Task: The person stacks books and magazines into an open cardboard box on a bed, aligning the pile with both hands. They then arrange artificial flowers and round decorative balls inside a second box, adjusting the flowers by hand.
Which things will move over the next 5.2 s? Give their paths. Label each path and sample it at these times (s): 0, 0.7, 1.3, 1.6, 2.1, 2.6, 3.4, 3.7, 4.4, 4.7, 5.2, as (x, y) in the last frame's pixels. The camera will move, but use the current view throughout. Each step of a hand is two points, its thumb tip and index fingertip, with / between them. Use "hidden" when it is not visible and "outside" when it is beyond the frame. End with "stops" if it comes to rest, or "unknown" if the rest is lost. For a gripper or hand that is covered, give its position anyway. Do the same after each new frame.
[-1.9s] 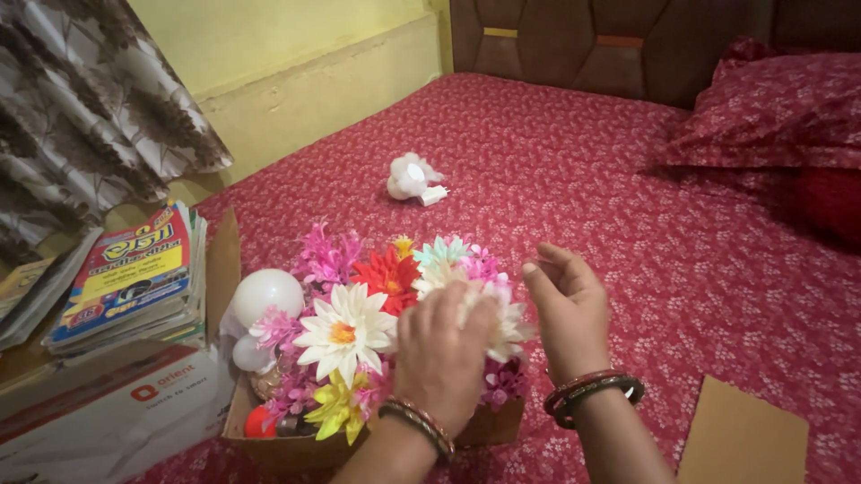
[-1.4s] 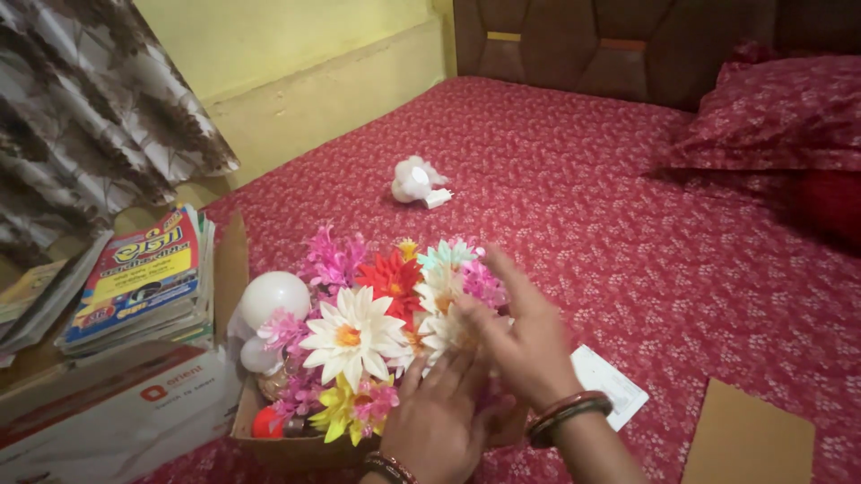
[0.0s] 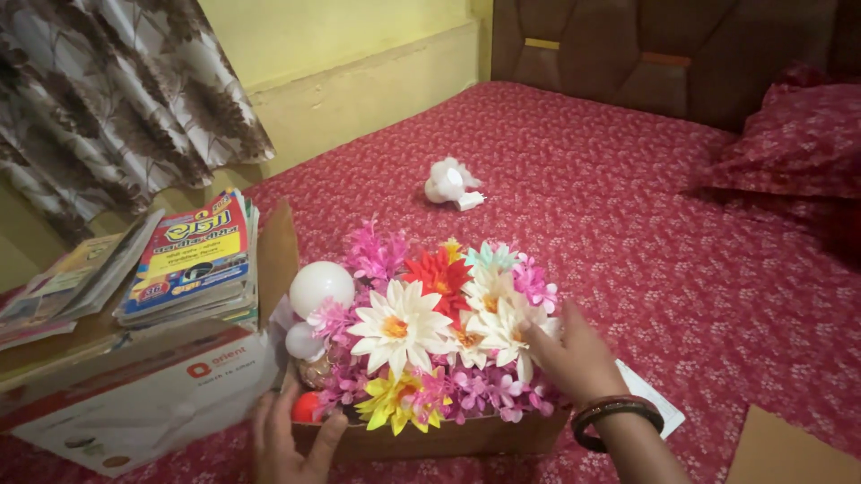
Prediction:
small red ball bulb: (308, 407) (308, 407) (308, 407) (308, 407) (308, 407) (308, 407) (294, 444) (294, 442) (268, 428) (252, 418) (272, 435)
small white ball bulb: (304, 340) (304, 340) (304, 340) (304, 340) (292, 383) (285, 396) (284, 387) stops
brown cardboard box of flowers: (420, 382) (421, 371) (421, 402) (404, 426) stops
left hand: (340, 419)/(295, 384) (345, 400)/(316, 383) (333, 440)/(314, 413) (311, 417)/(260, 380) (315, 394)/(286, 356) (298, 413)/(284, 366) (307, 444)/(288, 439) (319, 444)/(291, 432) (292, 441)/(274, 385) (279, 429)/(259, 383) (291, 450)/(279, 398)
right hand: (526, 323)/(569, 297) (535, 323)/(549, 326) (547, 335)/(554, 332) (538, 318)/(571, 291) (524, 320)/(552, 288) (521, 325)/(541, 297) stops

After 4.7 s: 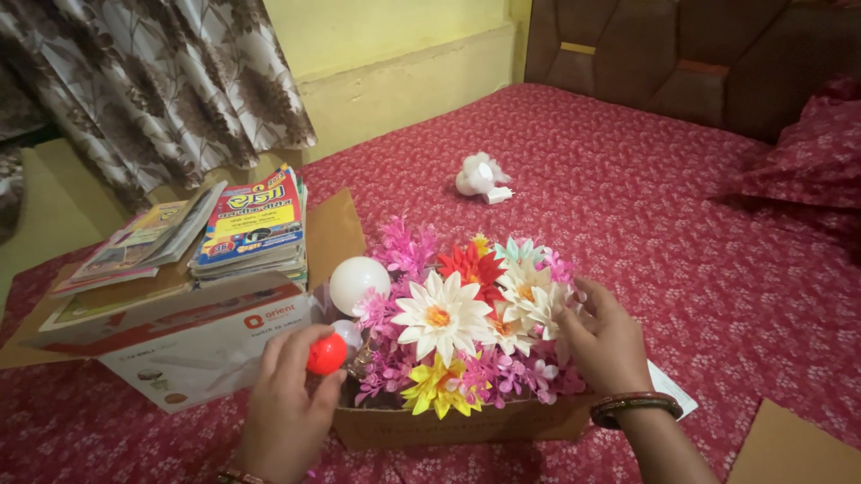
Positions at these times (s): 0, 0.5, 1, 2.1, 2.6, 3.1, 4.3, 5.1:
small red ball bulb: (326, 354) (338, 373) (337, 388) (446, 354) (445, 373) (465, 393) (478, 406) (535, 361)
small white ball bulb: (346, 336) (346, 336) (346, 336) (345, 341) (359, 345) (443, 371) (451, 384) (526, 328)
large white artificial flower: (439, 316) (439, 316) (439, 316) (439, 316) (439, 316) (439, 316) (453, 321) (332, 348)
left hand: (340, 372)/(326, 329) (347, 393)/(339, 347) (358, 402)/(344, 363) (365, 335)/(334, 310) (387, 368)/(351, 317) (414, 347)/(407, 314) (439, 371)/(459, 339) (336, 371)/(324, 334)
right hand: (559, 309)/(581, 280) (560, 308)/(580, 281) (559, 309)/(579, 281) (438, 385)/(449, 320) (409, 404)/(432, 337) (429, 400)/(432, 344) (434, 412)/(443, 363) (492, 343)/(510, 314)

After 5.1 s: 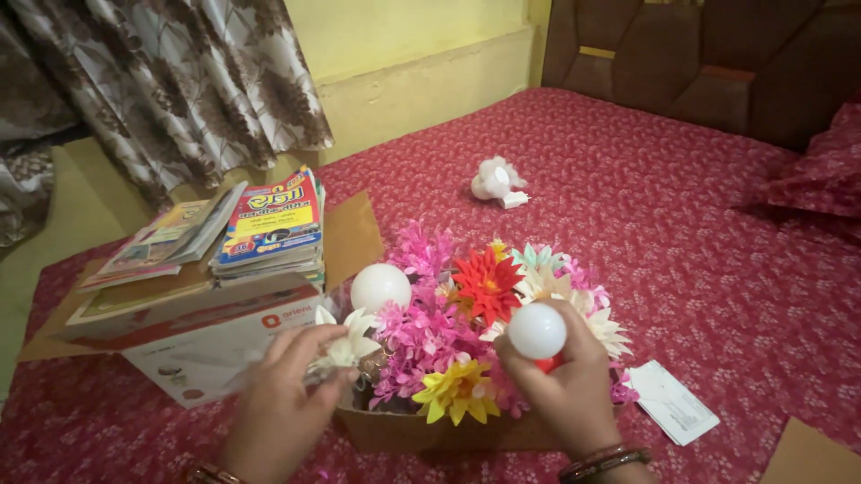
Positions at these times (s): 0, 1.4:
large white artificial flower: (344, 347) (353, 378)
left hand: (348, 370)/(337, 334) (454, 415)/(433, 364)

